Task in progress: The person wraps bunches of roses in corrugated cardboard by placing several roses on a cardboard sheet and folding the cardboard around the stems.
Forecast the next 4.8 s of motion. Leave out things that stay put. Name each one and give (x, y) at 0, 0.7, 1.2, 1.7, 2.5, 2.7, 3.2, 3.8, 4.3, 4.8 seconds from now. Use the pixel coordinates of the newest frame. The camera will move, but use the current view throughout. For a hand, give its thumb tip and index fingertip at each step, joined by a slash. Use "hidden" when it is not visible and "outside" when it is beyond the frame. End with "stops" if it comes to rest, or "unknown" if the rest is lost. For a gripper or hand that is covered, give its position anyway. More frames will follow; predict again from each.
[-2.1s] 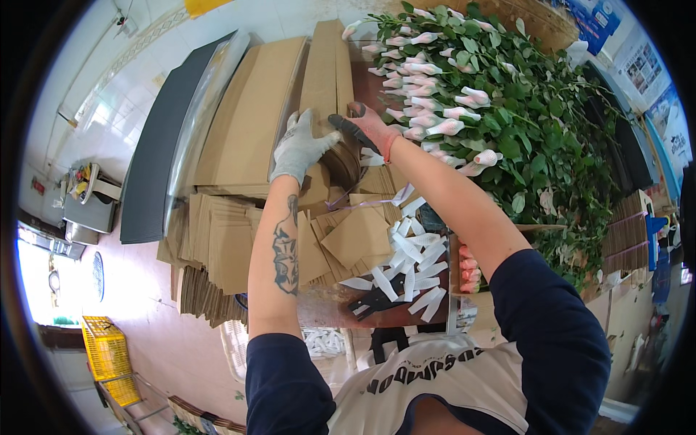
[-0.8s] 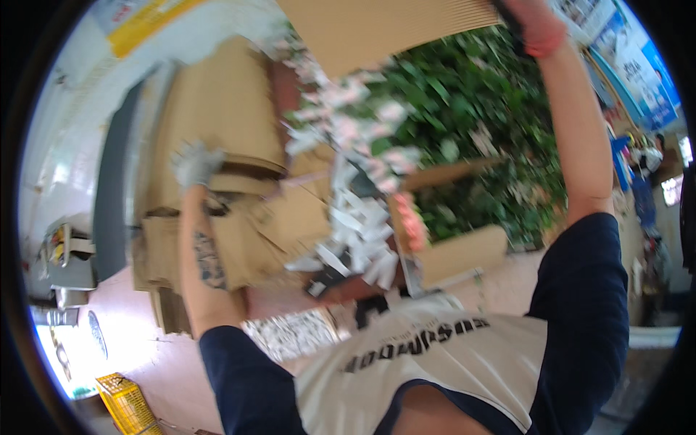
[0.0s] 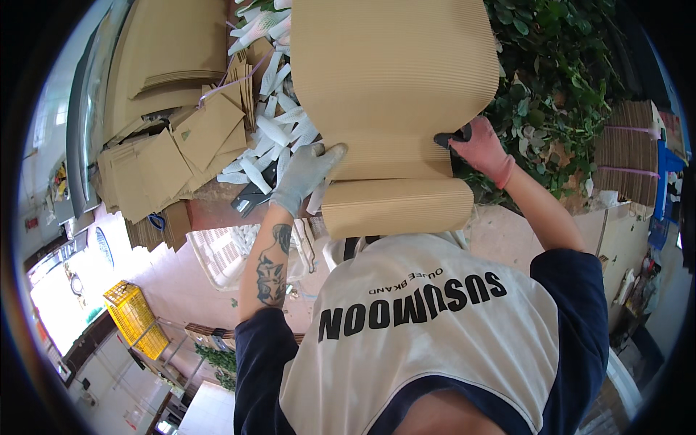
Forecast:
large corrugated cardboard sheet: (391, 87) (415, 73) (410, 67) (406, 76) (428, 36) (429, 31) (366, 13) (449, 80) (394, 61) (391, 55)
small flat cardboard piece: (207, 130) (207, 130) (207, 130) (207, 130) (207, 130) (212, 126) (317, 140) (366, 149) (379, 140) (371, 143)
left hand: (346, 147)/(337, 155) (350, 169)/(333, 180) (329, 79)/(327, 57) (345, 165)/(343, 177) (275, 148)/(259, 131) (223, 151)/(193, 118) (341, 185)/(350, 148) (359, 172)/(352, 167) (347, 165)/(341, 165) (338, 135)/(333, 142)
right hand: (446, 138)/(445, 126) (407, 176)/(381, 165) (392, 164)/(367, 156) (399, 180)/(374, 160) (398, 177)/(381, 160) (396, 178)/(375, 162) (361, 165)/(338, 130) (375, 134)/(352, 105) (387, 136)/(388, 129) (388, 133)/(400, 132)

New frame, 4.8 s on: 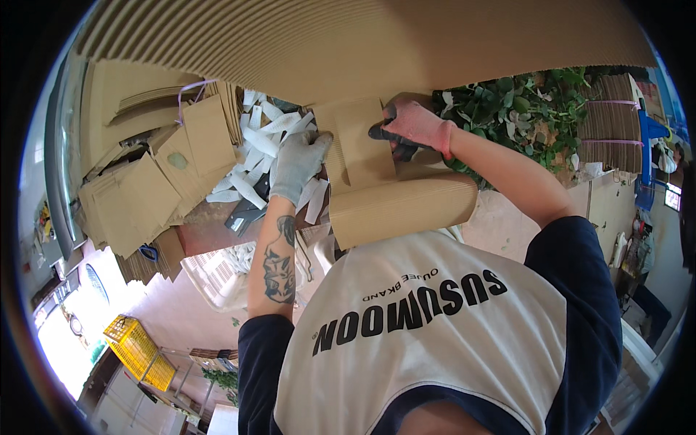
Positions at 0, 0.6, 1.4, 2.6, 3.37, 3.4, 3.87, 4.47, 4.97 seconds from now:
large corrugated cardboard sheet: (375, 52) (389, 47) (420, 41) (374, 18) (379, 53) (376, 57) outside outside outside
left hand: (327, 139)/(322, 146) (325, 140)/(325, 150) (349, 178)/(355, 159) (354, 160)/(356, 147) (410, 68)/(396, 76) (409, 69)/(397, 74) (385, 22)/(383, 26) outside outside
right hand: (379, 131)/(391, 129) (378, 132)/(385, 125) (370, 144)/(365, 114) (455, 228)/(460, 198) (464, 188)/(441, 152) (468, 175)/(439, 133) outside outside unknown

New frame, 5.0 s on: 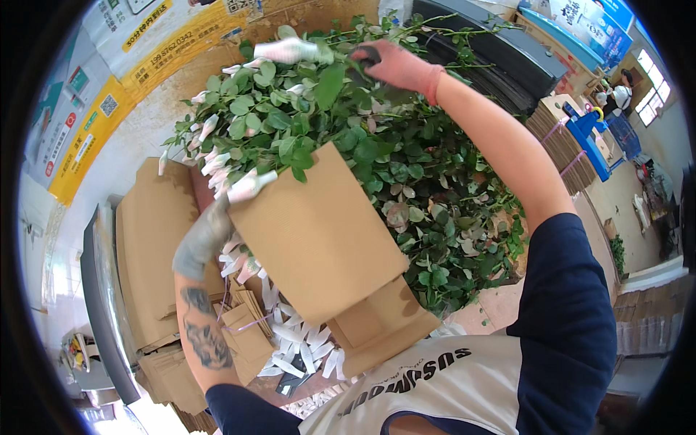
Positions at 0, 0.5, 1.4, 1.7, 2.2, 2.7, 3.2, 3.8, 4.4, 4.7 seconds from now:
large corrugated cardboard sheet: (318, 234) (318, 234) (388, 342) (390, 345) (386, 354) (390, 342) stops
bunch of pink roses: (353, 60) (496, 82) (348, 258) (345, 261) (353, 234) (438, 151) (420, 194) (381, 229) (332, 264) (341, 223)
left hand: (233, 216)/(246, 193) (292, 403)/(307, 375) (329, 340)/(328, 315) (331, 341)/(330, 315) (326, 329)/(329, 311) (365, 252)/(356, 211) (350, 265)/(348, 229) (329, 283)/(324, 275) (301, 275)/(306, 258) (287, 281)/(301, 256)
right hand: (364, 67)/(351, 55) outside (390, 273)/(376, 279) (357, 260)/(336, 244) (359, 244)/(343, 225) (436, 160)/(428, 142) (420, 210)/(407, 176) (397, 226)/(370, 212) (355, 261)/(332, 228) (369, 232)/(346, 200)

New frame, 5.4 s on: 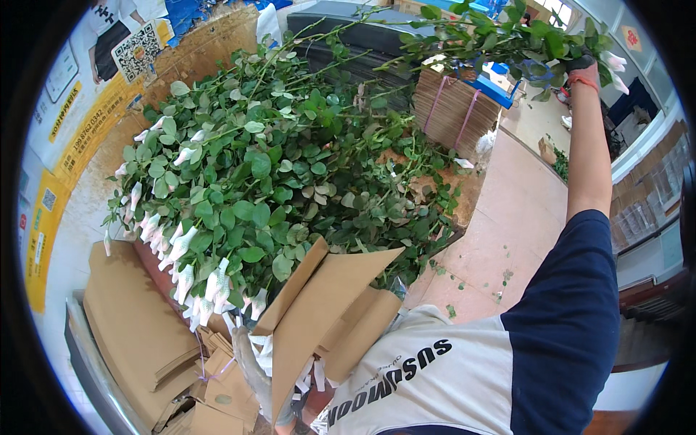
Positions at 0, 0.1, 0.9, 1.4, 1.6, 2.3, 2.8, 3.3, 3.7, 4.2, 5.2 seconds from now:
bunch of pink roses: (527, 49) (533, 51) (349, 309) (323, 310) (323, 305) stops
left hand: (288, 361)/(244, 333) (283, 355)/(250, 330) (264, 349)/(243, 342) (325, 351)/(319, 341) (316, 345)/(306, 331) (314, 339)/(307, 334) (321, 355)/(316, 352) (335, 355)/(335, 345) (333, 353)/(333, 342) (319, 344)/(311, 342) (333, 350)/(329, 336)
right hand: (566, 44)/(569, 34) (574, 43)/(577, 33) (352, 294)/(334, 290) (341, 312)/(326, 307) (353, 320)/(339, 316) (353, 322)/(341, 318) (352, 317)/(342, 317) (348, 319)/(331, 318) (345, 312)/(325, 318) (348, 307)/(327, 310) (335, 300)/(320, 297)

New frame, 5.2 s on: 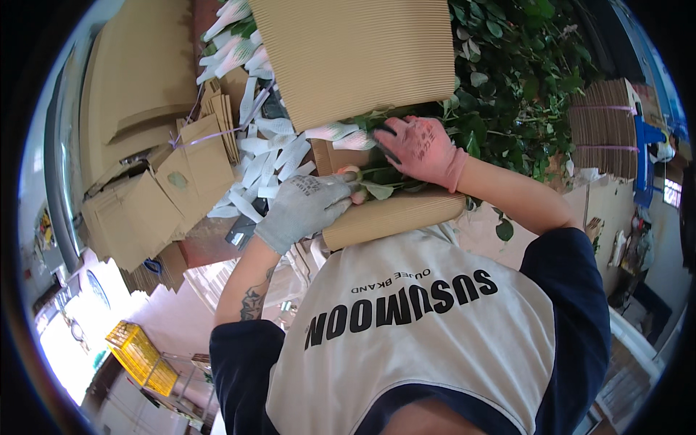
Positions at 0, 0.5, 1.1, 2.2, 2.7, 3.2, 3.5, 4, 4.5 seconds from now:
bunch of pink roses: (383, 154) (375, 159) (375, 161) (379, 164) (374, 168) (375, 168) stops
left hand: (346, 203)/(353, 184) (350, 198)/(358, 184) (357, 191)/(340, 170) (300, 160)/(300, 144) (344, 191)/(347, 164) (344, 191)/(346, 165) (345, 188)/(347, 164) (317, 143)/(316, 135) (339, 180)/(344, 156)
right hand: (391, 154)/(379, 138) (376, 159)/(364, 139) (375, 157)/(367, 141) (379, 152)/(366, 139) (370, 155)/(352, 139) (364, 138)/(341, 123) (374, 137)/(353, 123) (373, 136)/(356, 125) (372, 133)/(353, 120)

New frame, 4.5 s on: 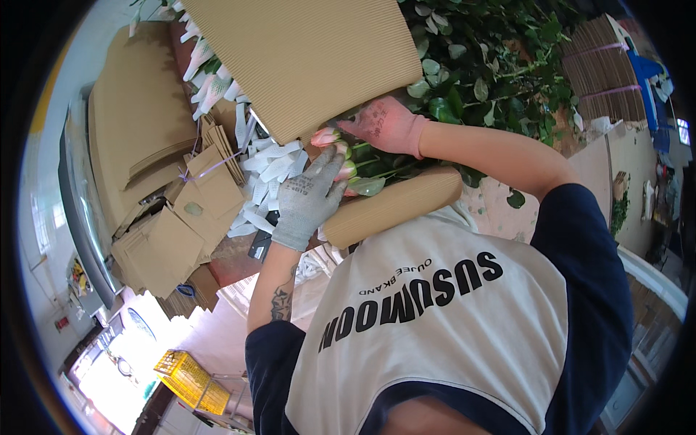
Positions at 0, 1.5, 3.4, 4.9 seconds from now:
large corrugated cardboard sheet: (310, 63) (310, 63) (403, 192) (306, 20)
bunch of pink roses: (375, 161) (382, 165) hidden (383, 145)
left hand: (338, 182)/(337, 157) (326, 179)/(318, 153) (328, 181)/(320, 166) (259, 91)/(253, 79)

